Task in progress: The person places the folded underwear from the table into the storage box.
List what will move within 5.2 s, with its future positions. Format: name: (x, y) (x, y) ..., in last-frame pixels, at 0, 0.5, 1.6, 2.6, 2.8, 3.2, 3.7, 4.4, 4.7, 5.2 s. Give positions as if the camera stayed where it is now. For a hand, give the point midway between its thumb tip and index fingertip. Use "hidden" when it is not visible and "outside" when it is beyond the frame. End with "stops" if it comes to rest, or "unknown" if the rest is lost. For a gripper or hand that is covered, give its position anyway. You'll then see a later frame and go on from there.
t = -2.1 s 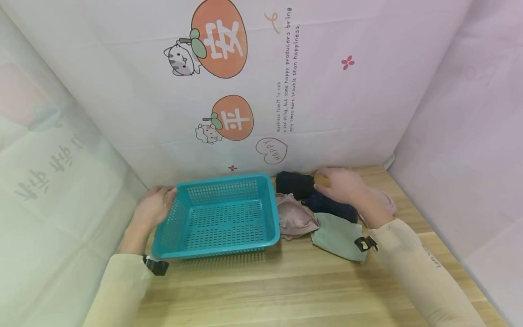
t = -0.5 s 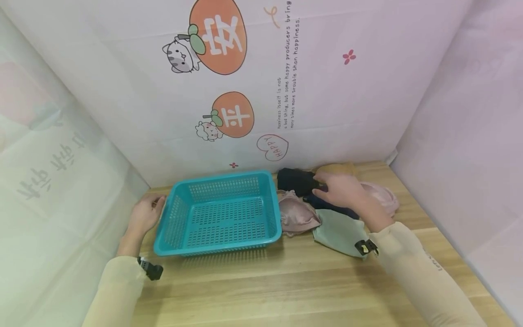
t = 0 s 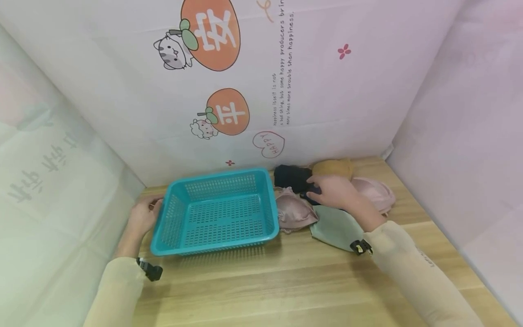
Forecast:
right hand: (313, 188) (309, 193) (309, 198) (306, 198) (304, 199) (300, 206) (296, 207) (294, 212) (295, 216) (298, 216)

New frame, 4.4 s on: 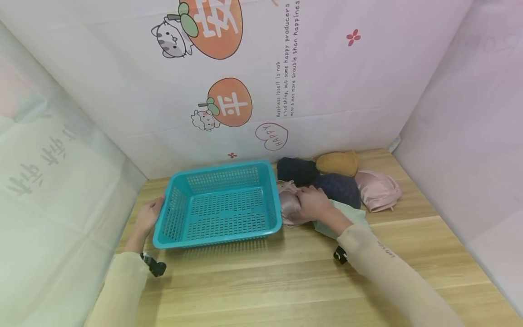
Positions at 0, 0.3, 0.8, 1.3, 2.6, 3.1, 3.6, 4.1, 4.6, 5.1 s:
mauve lace-trimmed bra: (294, 203) (293, 203) (293, 204) (297, 195) (294, 173) (282, 168) (265, 167) (251, 169) (236, 176) (233, 181)
right hand: (298, 206) (299, 210) (302, 211) (308, 202) (311, 180) (297, 174) (280, 171) (265, 174) (252, 181) (248, 185)

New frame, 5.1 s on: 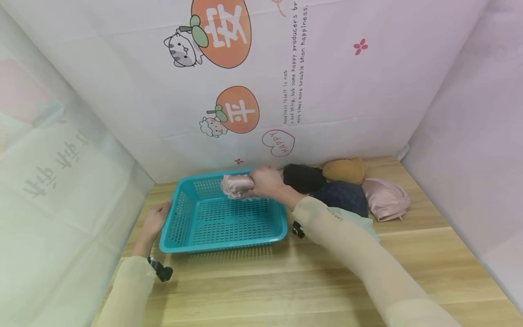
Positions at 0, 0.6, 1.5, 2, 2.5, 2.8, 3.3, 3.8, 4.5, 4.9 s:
mauve lace-trimmed bra: (239, 186) (249, 208) stops
right hand: (254, 190) (256, 190) (266, 185) (272, 183) (282, 184) (288, 184) (297, 188) (304, 190) (314, 192) (322, 196)

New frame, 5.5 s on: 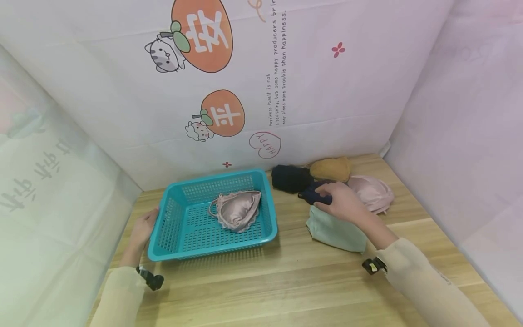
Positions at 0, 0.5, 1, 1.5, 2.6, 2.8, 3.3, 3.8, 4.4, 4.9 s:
mint green folded underwear: (336, 229) (336, 229) (336, 229) (336, 229) (334, 228) (334, 228) (330, 230) (329, 226) (323, 213) (313, 206)
right hand: (321, 198) (329, 202) (339, 207) (345, 217) (347, 230) (348, 231) (346, 235) (346, 232) (342, 220) (333, 213)

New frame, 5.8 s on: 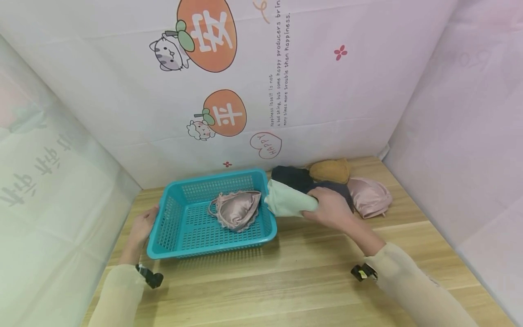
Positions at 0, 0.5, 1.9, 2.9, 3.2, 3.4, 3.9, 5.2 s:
mint green folded underwear: (291, 200) (278, 198) (236, 211) (228, 219) (237, 224) stops
right hand: (310, 206) (296, 204) (257, 214) (247, 220) (248, 222) (249, 223) (250, 219) (269, 207)

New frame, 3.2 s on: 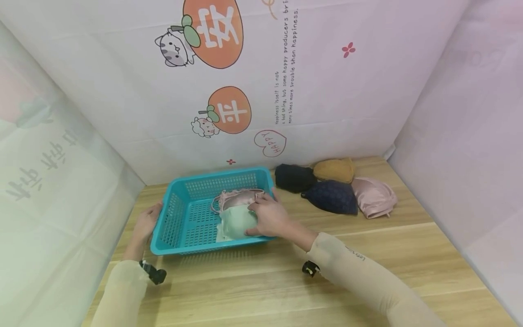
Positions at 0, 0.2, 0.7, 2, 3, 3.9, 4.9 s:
right hand: (252, 221) (252, 222) (254, 218) (273, 206) (296, 203) (315, 198) (333, 192)

